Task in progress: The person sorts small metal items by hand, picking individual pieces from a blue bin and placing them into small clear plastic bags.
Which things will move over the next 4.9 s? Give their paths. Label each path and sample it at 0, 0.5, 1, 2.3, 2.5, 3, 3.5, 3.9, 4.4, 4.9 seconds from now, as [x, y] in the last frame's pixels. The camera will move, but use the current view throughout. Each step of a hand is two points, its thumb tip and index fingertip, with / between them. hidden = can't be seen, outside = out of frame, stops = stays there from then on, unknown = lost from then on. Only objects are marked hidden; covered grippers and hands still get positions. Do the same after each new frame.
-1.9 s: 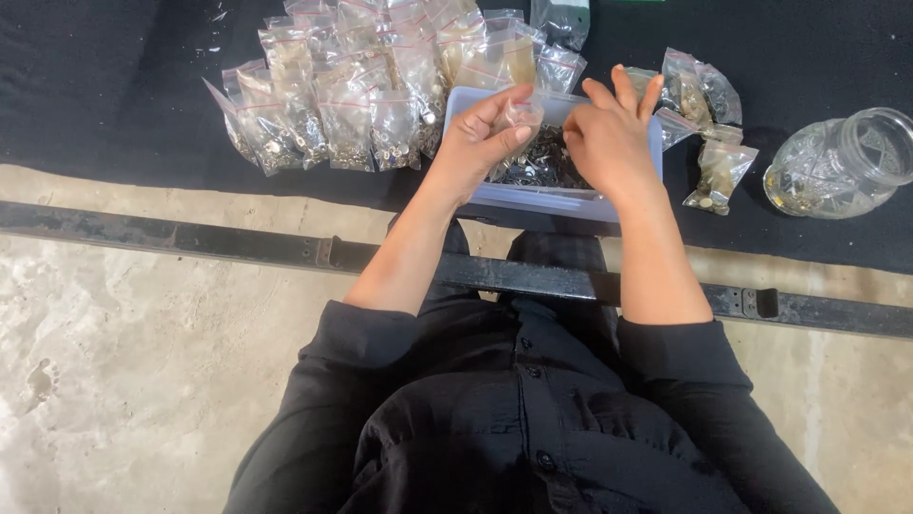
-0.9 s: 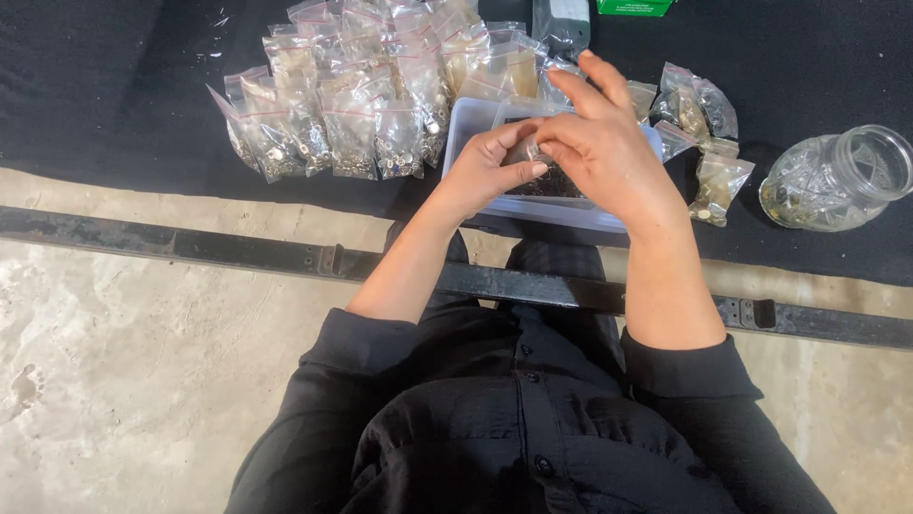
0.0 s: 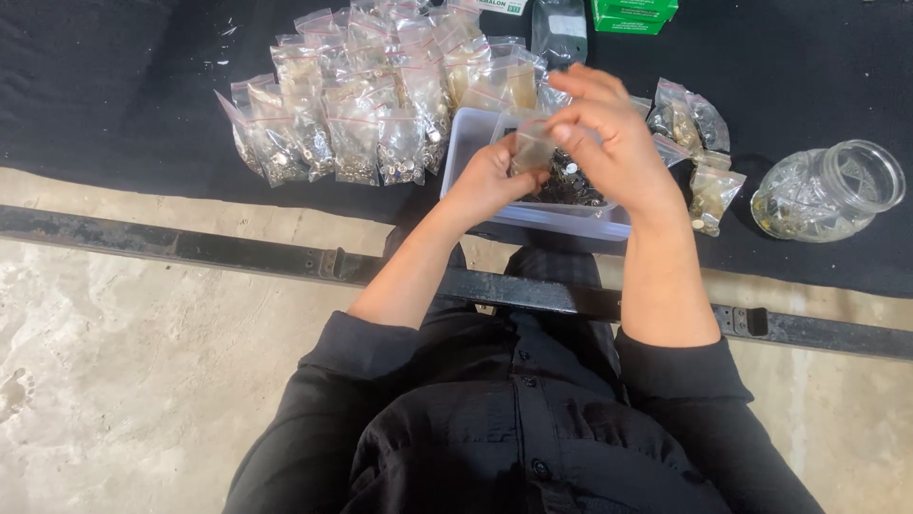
small clear zip bag with silver pieces: [531, 151] [507, 128] [516, 139] [517, 139] [515, 139] [546, 161] stops
small metal clasp: hidden hidden hidden hidden [561, 152] [585, 125] [577, 149] [571, 153] [563, 155] hidden
left hand: [543, 176]/[551, 151] [530, 151]/[520, 108] [533, 157]/[532, 116] [535, 158]/[530, 118] [534, 158]/[533, 117] [551, 176]/[550, 146] [554, 180]/[545, 151] [552, 175]/[544, 151] [552, 172]/[547, 148] [559, 182]/[560, 146]
right hand: [556, 126]/[544, 131] [555, 142]/[549, 150] [565, 159]/[559, 170] [587, 156]/[575, 164] [570, 157]/[559, 152] [585, 132]/[585, 118] [575, 159]/[579, 144] [578, 160]/[573, 148] [575, 158]/[567, 146] [565, 156]/[567, 156]

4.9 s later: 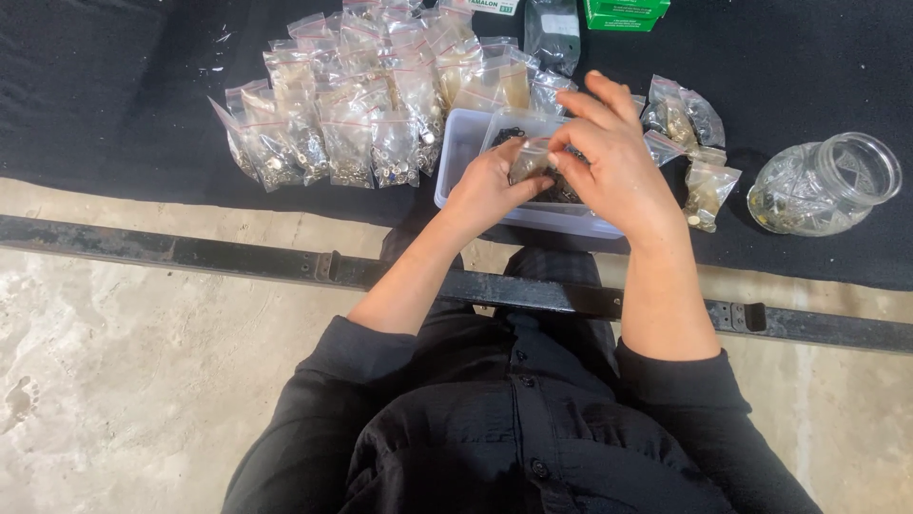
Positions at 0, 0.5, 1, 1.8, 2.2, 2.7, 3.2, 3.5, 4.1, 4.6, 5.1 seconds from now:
small clear zip bag with silver pieces: [531, 161] [481, 113] [484, 124] [495, 133] [514, 143] [520, 149] [512, 151] [514, 152] [494, 134] [487, 130] [481, 119]
small metal clasp: hidden hidden hidden [547, 119] [560, 119] [550, 129] [525, 142] hidden hidden hidden hidden
left hand: [550, 181]/[551, 145] [513, 126]/[502, 83] [511, 132]/[498, 97] [512, 148]/[514, 107] [516, 157]/[513, 128] [514, 167]/[517, 136] [520, 164]/[516, 132] [519, 165]/[516, 132] [512, 145]/[510, 120] [514, 144]/[512, 107] [507, 130]/[503, 96]
right hand: [555, 155]/[557, 155] [552, 128]/[535, 128] [534, 158]/[534, 156] [551, 124]/[553, 116] [563, 125]/[570, 112] [557, 138]/[562, 125] [535, 149]/[537, 136] [533, 165]/[532, 142] [551, 118]/[548, 109] [538, 141]/[525, 132] [526, 154]/[504, 143]

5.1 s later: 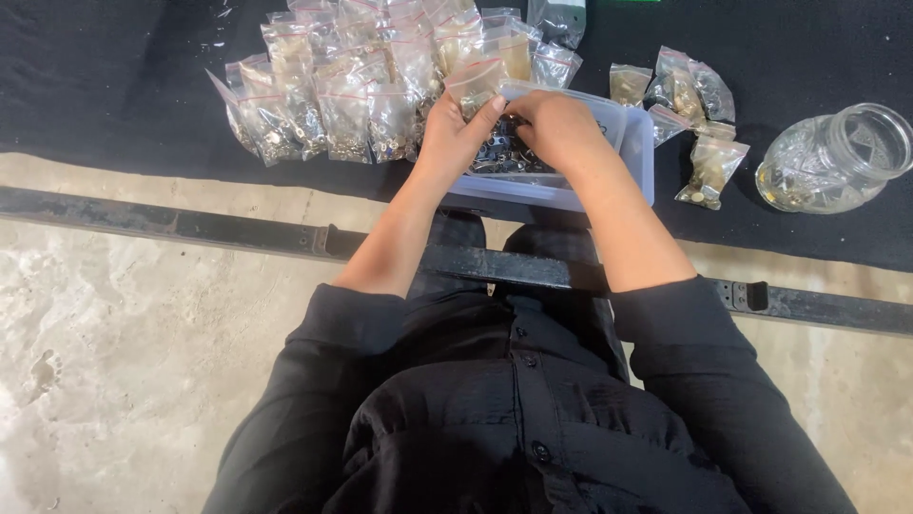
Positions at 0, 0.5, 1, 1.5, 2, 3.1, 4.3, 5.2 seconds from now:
small clear zip bag with silver pieces: [475, 87] [494, 107] [508, 124] [506, 124] [505, 122] [500, 129] [516, 121] [470, 84]
small metal clasp: hidden hidden [556, 98] [536, 102] [528, 107] hidden hidden hidden
left hand: [501, 98]/[498, 63] [514, 113]/[520, 92] [517, 133]/[515, 114] [519, 131]/[516, 113] [519, 130]/[514, 116] [513, 136]/[513, 116] [518, 142]/[521, 110] [488, 103]/[472, 65]
right hand: [524, 126]/[502, 115] [525, 115]/[513, 116] [563, 98]/[569, 81] [537, 102]/[544, 100] [531, 108]/[538, 112] [512, 140]/[505, 116] [539, 125]/[546, 124] [555, 121]/[549, 125]

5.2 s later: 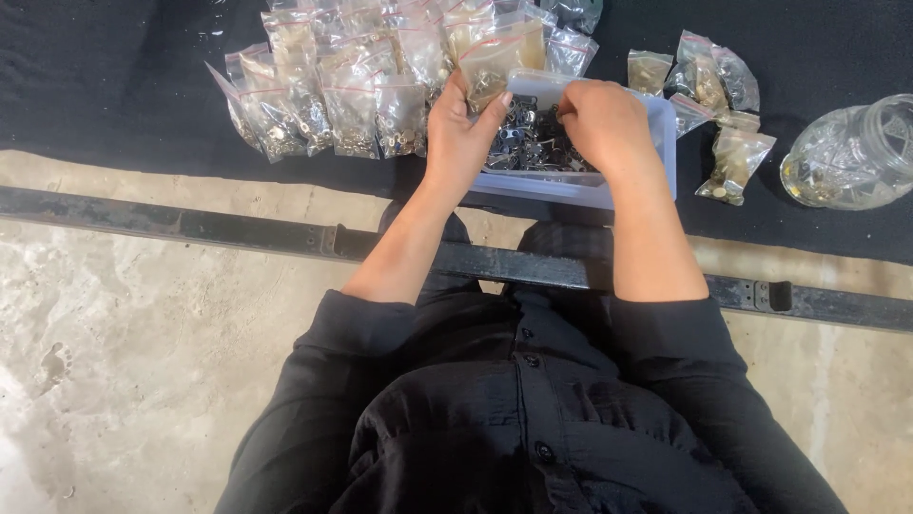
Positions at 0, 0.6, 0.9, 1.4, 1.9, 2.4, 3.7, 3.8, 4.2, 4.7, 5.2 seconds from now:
small clear zip bag with silver pieces: [486, 76] [493, 77] [497, 79] [508, 86] [518, 93] [522, 99] [530, 106] [531, 106] [535, 123] [534, 146] [536, 136]
small metal clasp: hidden hidden hidden [534, 118] [566, 110] hidden [582, 114] stops
left hand: [506, 96]/[489, 55] [510, 98]/[503, 66] [510, 99]/[505, 68] [517, 111]/[512, 74] [528, 121]/[507, 80] [526, 127]/[522, 85] [536, 134]/[526, 92] [537, 137]/[524, 94] [540, 146]/[536, 108] [545, 164]/[550, 115] [552, 154]/[542, 140]
right hand: [573, 113]/[566, 118] [526, 152]/[515, 143] [523, 158]/[506, 149] [540, 127]/[531, 114] [574, 107]/[572, 79] [571, 86]/[572, 77] [591, 108]/[589, 93] [580, 112]/[573, 99] [560, 129]/[545, 107] [554, 141]/[535, 130] [581, 111]/[586, 67]

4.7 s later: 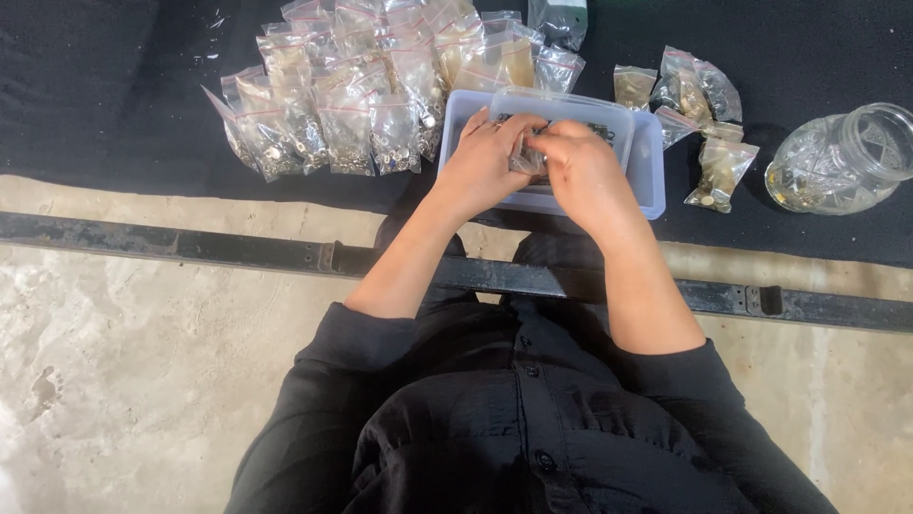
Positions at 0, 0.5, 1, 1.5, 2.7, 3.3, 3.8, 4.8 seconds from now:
small clear zip bag with silver pieces: [526, 157] [528, 148] [519, 150] [512, 151] [567, 137] [675, 139] [677, 150] [677, 150]
small clear zip bag with brass pieces: [723, 131] [723, 131] [723, 131] [723, 131] [723, 131] hidden hidden [744, 99]
small metal clasp: [565, 127] [567, 127] [530, 140] hidden hidden hidden hidden hidden
left hand: [537, 174]/[540, 127] [544, 164]/[534, 151] [540, 162]/[540, 138] [533, 159]/[535, 142] [542, 169]/[541, 123] [532, 163]/[536, 130] stops
right hand: [546, 152]/[526, 142] [570, 123]/[574, 81] [537, 137]/[533, 131] [530, 141]/[517, 138] [596, 118]/[582, 119] [704, 134]/[703, 124] [722, 136]/[738, 128] [769, 91]/[798, 89]

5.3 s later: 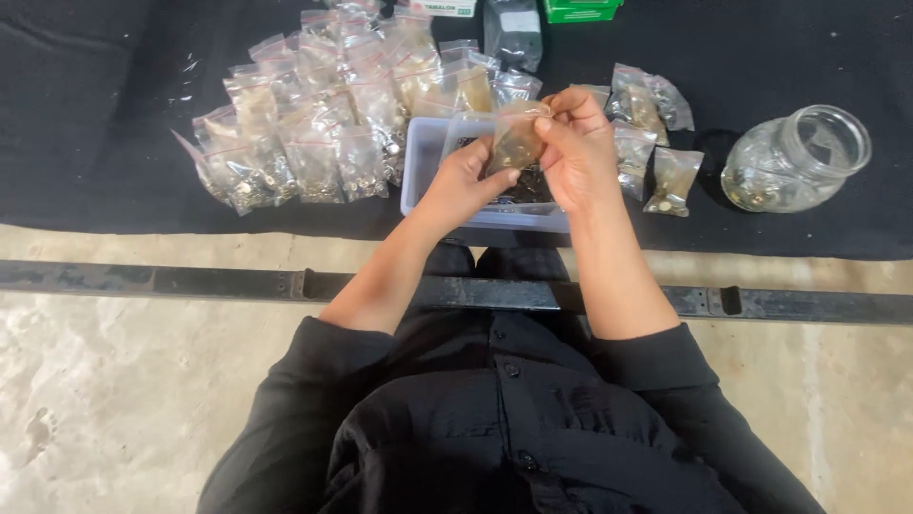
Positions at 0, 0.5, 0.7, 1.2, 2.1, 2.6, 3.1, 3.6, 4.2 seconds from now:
small clear zip bag with brass pieces: [516, 137] [513, 157] [517, 159] [510, 170] [503, 162] [496, 166] [501, 177] [501, 190] [499, 194]
left hand: [514, 174]/[520, 152] [507, 184]/[518, 167] [508, 189]/[515, 180] [504, 192]/[514, 170] [506, 180]/[508, 152] [519, 192]/[508, 151] [519, 192]/[509, 169] [514, 207]/[518, 180] [517, 216]/[528, 196]
right hand: [537, 123]/[558, 110] [529, 154]/[533, 129] [531, 160]/[538, 130] [537, 153]/[538, 157] [519, 173]/[523, 132] [505, 182]/[506, 143] [505, 192]/[505, 161] [494, 202]/[497, 185] [514, 216]/[516, 204]

